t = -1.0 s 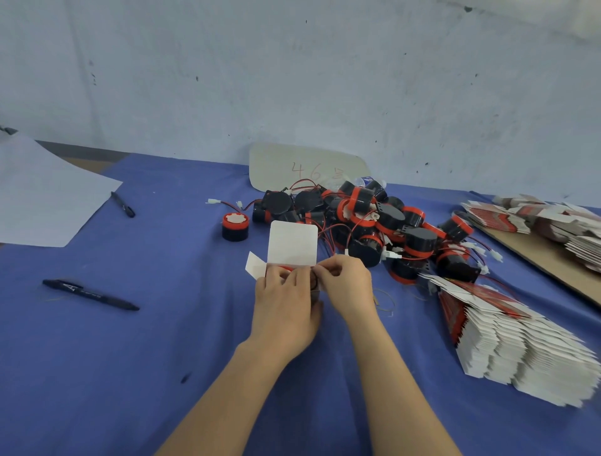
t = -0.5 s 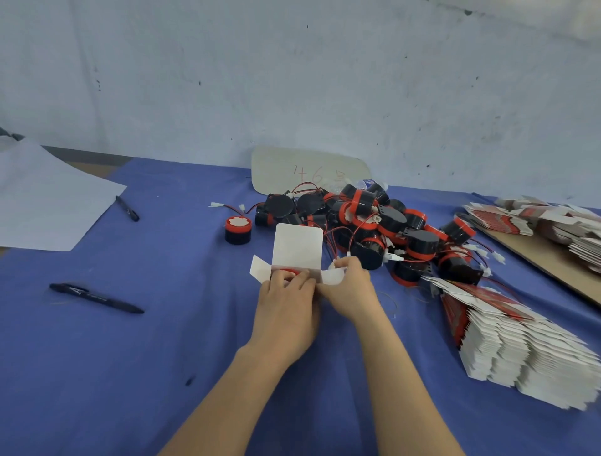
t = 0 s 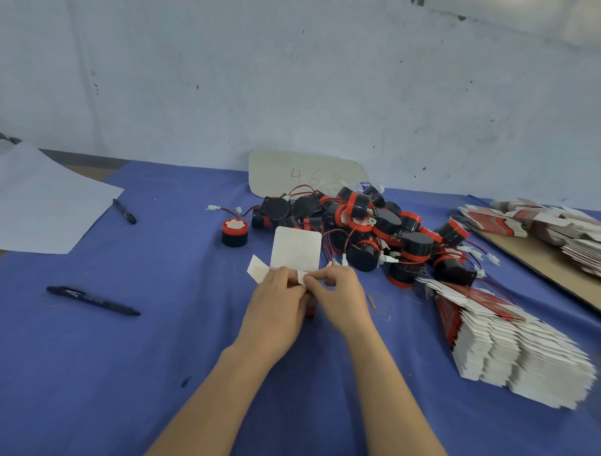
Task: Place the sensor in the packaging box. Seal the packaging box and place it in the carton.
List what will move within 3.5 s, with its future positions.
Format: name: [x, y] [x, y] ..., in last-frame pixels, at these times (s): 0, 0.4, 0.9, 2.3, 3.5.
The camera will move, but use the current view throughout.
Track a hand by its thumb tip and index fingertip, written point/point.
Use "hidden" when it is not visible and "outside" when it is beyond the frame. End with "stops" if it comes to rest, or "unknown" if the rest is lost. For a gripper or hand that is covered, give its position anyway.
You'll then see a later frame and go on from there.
left hand: [305, 285]/[310, 282] [255, 256]/[247, 241] [271, 282]/[267, 254] [275, 287]/[294, 273] unknown
right hand: [306, 276]/[303, 277] [303, 281]/[328, 250] [296, 299]/[293, 280] [312, 278]/[302, 271] unknown

